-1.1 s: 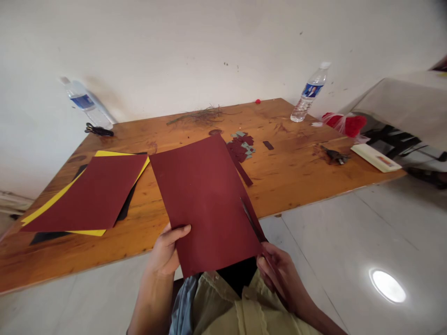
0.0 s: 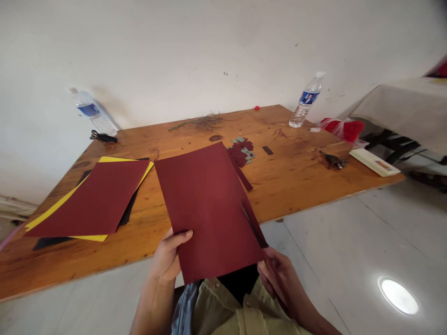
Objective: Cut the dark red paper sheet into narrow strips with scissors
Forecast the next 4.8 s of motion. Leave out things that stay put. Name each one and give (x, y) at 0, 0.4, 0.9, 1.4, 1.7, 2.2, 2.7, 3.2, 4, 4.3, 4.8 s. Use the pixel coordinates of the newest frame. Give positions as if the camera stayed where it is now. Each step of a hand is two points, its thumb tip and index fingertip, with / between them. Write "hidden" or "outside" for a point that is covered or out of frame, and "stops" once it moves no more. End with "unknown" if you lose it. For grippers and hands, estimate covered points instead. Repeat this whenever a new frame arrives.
scissors: (258, 238) (258, 238) (258, 237) (259, 236) (259, 237) (259, 236) (260, 236) (259, 235) (258, 233) (257, 231) (256, 229)
right hand: (252, 256)/(258, 268) (252, 254)/(260, 269) (251, 253)/(265, 272) (252, 251)/(264, 270) (252, 253)/(266, 270) (255, 247)/(263, 268) (257, 244)/(262, 267) (255, 245)/(261, 266) (256, 239)/(259, 264) (253, 241)/(258, 259) (252, 238)/(256, 258)

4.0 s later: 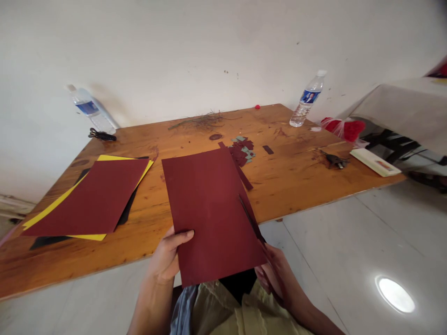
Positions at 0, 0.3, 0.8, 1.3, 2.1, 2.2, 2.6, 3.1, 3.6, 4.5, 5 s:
scissors: (258, 233) (256, 231) (256, 229) (255, 227) (254, 225) (254, 225) (254, 227) (261, 253) (277, 238) (258, 231) (258, 232)
right hand: (255, 239)/(259, 264) (252, 241)/(257, 259) (251, 238)/(256, 258) (252, 235)/(252, 256) (246, 236)/(248, 252) (246, 236)/(249, 252) (250, 235)/(254, 253) (258, 261)/(261, 275) (283, 251)/(271, 260) (258, 245)/(266, 258) (257, 240)/(266, 259)

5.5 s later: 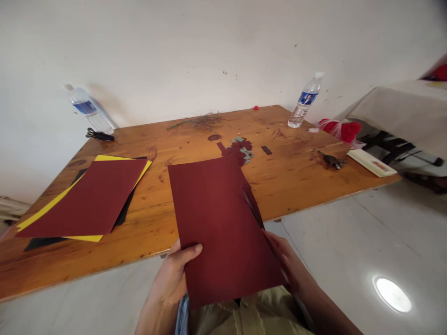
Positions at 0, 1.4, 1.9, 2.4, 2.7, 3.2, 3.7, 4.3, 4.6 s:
dark red paper sheet: (221, 228) (221, 233) (221, 235) (221, 236) (221, 237) (222, 237) (226, 246) (227, 249) (227, 249)
left hand: (204, 242)/(198, 218) (203, 247)/(198, 222) (202, 246)/(198, 222) (203, 249)/(199, 223) (201, 247)/(200, 221) (203, 250)/(199, 224) (207, 258)/(202, 231) (206, 261)/(204, 235) (205, 261)/(203, 234)
right hand: (264, 235)/(251, 246) (250, 238)/(248, 249) (250, 239)/(249, 250) (248, 239)/(249, 250) (248, 240)/(250, 251) (251, 234)/(248, 248) (256, 233)/(245, 245) (252, 239)/(248, 251) (252, 239)/(249, 250)

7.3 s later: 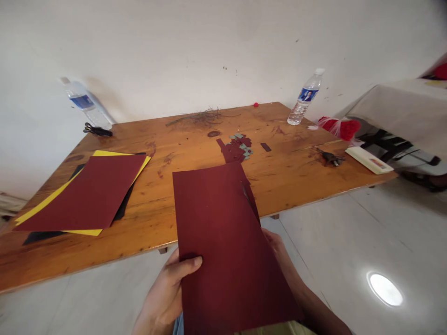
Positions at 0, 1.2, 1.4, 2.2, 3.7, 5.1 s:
dark red paper sheet: (226, 246) (224, 248) (224, 248) (224, 251) (231, 268) (230, 271)
left hand: (204, 257)/(201, 229) (203, 260)/(198, 229) (203, 259)/(200, 230) (202, 263)/(197, 232) (209, 284)/(209, 257) (207, 284)/(208, 256)
right hand: (248, 230)/(253, 248) (248, 229)/(252, 247) (249, 231)/(254, 248) (248, 234)/(256, 249) (247, 236)/(242, 240) (247, 233)/(255, 247)

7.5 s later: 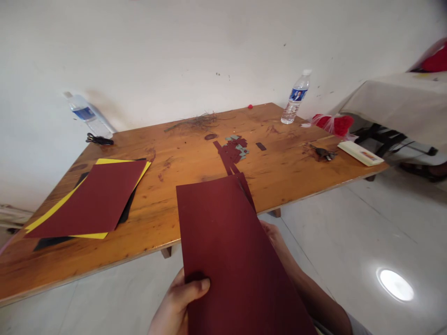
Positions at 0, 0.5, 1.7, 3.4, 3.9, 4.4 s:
dark red paper sheet: (231, 265) (231, 265) (232, 268) (201, 168) (201, 160) (195, 159)
left hand: (211, 277)/(211, 250) (211, 278)/(212, 254) (212, 280)/(212, 256) (191, 183)/(193, 175) (193, 172)/(196, 165) (186, 167)/(190, 160)

